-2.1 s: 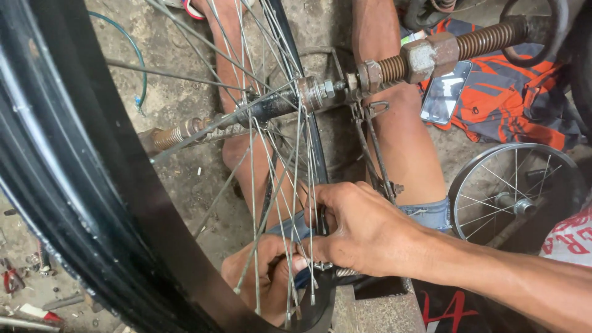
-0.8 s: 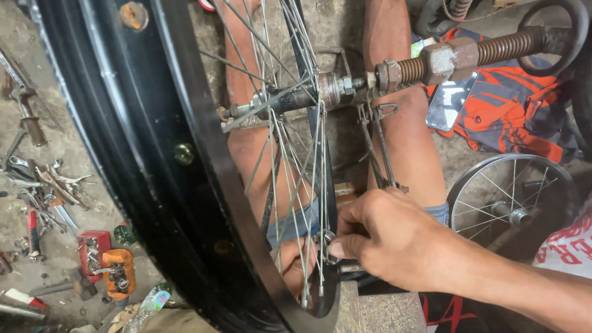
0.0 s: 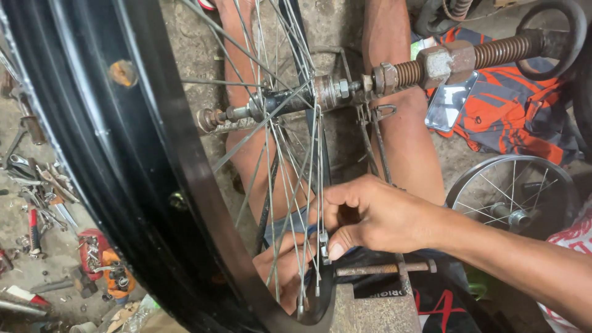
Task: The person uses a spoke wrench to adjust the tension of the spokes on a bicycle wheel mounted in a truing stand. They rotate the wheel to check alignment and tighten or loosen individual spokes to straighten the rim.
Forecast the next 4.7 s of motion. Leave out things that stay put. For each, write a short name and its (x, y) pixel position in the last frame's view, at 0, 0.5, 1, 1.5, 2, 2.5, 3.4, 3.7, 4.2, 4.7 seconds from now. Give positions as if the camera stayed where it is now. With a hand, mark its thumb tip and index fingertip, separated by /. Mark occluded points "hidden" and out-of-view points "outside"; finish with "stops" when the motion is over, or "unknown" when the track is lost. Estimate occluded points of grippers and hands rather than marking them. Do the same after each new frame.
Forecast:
round metal spoke wrench: (324, 248) (324, 248) (322, 246) (320, 251) (319, 252) (321, 238) (319, 249) (327, 255) (322, 240) (312, 240)
right hand: (332, 257)/(328, 230) (330, 262)/(316, 237) (329, 253)/(321, 233) (323, 247)/(327, 227) (317, 245)/(336, 226) (309, 244)/(343, 231) (310, 238)/(343, 232) (315, 238)/(350, 241) (336, 245)/(344, 242) (325, 243)/(334, 245)

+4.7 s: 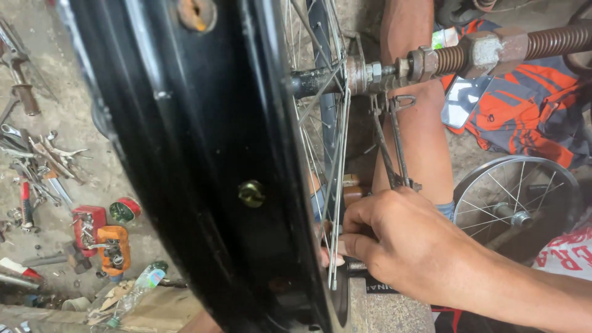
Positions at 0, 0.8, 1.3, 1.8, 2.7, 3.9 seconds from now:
round metal spoke wrench: (331, 237) (350, 238) (348, 234) (344, 235) (348, 248) (332, 219)
right hand: (346, 241)/(354, 243) (358, 251)/(339, 220) (355, 244)/(352, 223) (349, 241)/(358, 219) (346, 235)/(356, 226) (350, 215)/(366, 218)

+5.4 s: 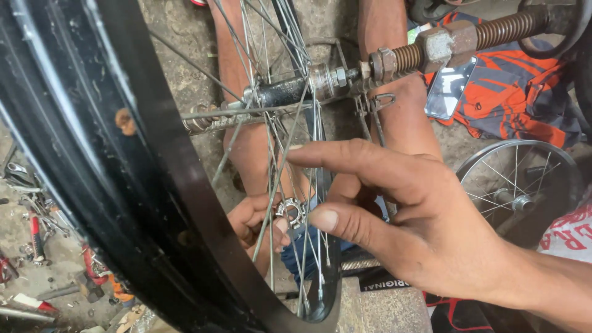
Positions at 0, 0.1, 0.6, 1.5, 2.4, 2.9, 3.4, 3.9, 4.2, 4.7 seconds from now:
round metal spoke wrench: (291, 213) (291, 217) (319, 236) (316, 228) (322, 246) (328, 249) (329, 250) (324, 245) (324, 245) (326, 253)
left hand: (282, 221)/(280, 201) (283, 225)/(282, 205) (311, 246)/(314, 224) (310, 234)/(311, 221) (315, 256)/(312, 229) (311, 269)/(315, 251) (311, 269)/(313, 244) (317, 266)/(321, 253) (314, 267)/(318, 243) (316, 266)/(317, 244)
right hand: (323, 218)/(300, 161) (330, 207)/(317, 171) (336, 220)/(331, 210) (331, 228)/(335, 220) (331, 251)/(332, 246) (336, 260)/(324, 241) (331, 263)/(329, 244) (326, 253)/(330, 237) (320, 254)/(334, 234) (319, 247)/(333, 230)

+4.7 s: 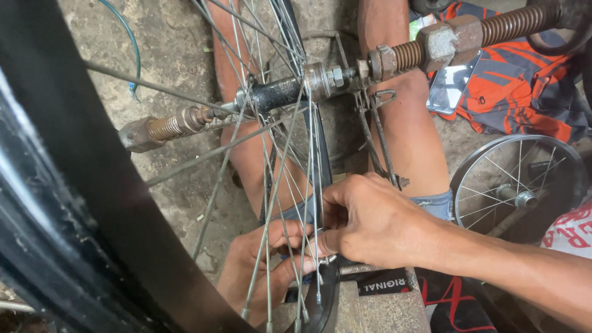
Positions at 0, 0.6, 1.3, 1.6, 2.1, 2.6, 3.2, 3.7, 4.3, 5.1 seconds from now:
black spoked bicycle wheel: (277, 94) (272, 99) (271, 101) (278, 96) (272, 95) (276, 96) (275, 92) (276, 100) (272, 85) (308, 151)
round metal spoke wrench: (322, 252) (326, 259) (317, 241) (300, 233) (323, 240) (319, 248) (318, 245) (320, 252) hidden hidden
left hand: (312, 265)/(313, 242) (313, 264)/(317, 238) (310, 249)/(302, 225) (297, 246)/(291, 230) (316, 249)/(304, 237) (302, 259)/(307, 237) (304, 257)/(298, 249) (309, 247)/(316, 223) (302, 241)/(315, 230) (309, 260)/(307, 261)
right hand: (315, 245)/(329, 228) (314, 243)/(338, 224) (323, 221)/(330, 221) (326, 224)/(339, 226) (326, 229)/(338, 230) (332, 251)/(333, 235) (338, 232)/(337, 226) (336, 244)/(342, 212) (412, 208)/(417, 193) (363, 231)/(367, 223)

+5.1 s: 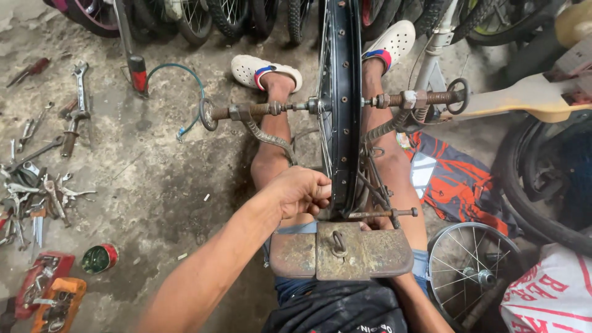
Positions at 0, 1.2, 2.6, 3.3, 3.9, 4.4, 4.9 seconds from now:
black spoked bicycle wheel: (339, 105) (322, 90) (342, 93) (339, 91) (342, 89) stops
left hand: (331, 192)/(329, 192) (326, 178)/(324, 181) (335, 179)/(335, 178) (334, 176)/(334, 176) (335, 176)/(337, 177) (339, 176)/(338, 179) (349, 173)/(350, 181)
right hand: (361, 223)/(364, 223) outside (397, 152)/(387, 152) stops

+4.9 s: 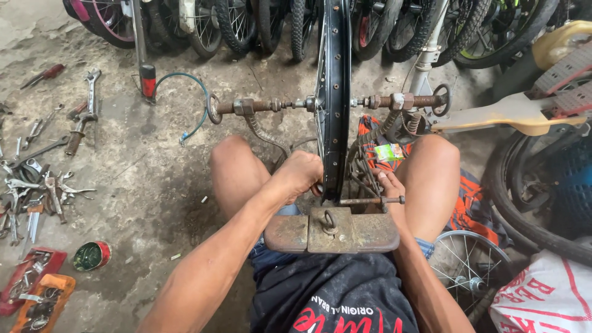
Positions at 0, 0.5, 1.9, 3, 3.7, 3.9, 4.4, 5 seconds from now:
round metal spoke wrench: hidden hidden (299, 147) (298, 148) (297, 149) (296, 148) (298, 148) (305, 157)
left hand: (330, 175)/(329, 182) (323, 176)/(322, 182) (297, 147)/(293, 148) (295, 146)/(293, 148) (295, 148)/(293, 150) (294, 149)/(292, 150) (295, 149)/(293, 150) (301, 157)/(298, 159)
right hand: (382, 173)/(370, 171) (380, 174)/(369, 172) (351, 188)/(353, 190) (352, 186)/(354, 173) (342, 182)/(344, 173) (342, 181)/(344, 174) (346, 173)/(347, 168) (368, 114)/(361, 128)

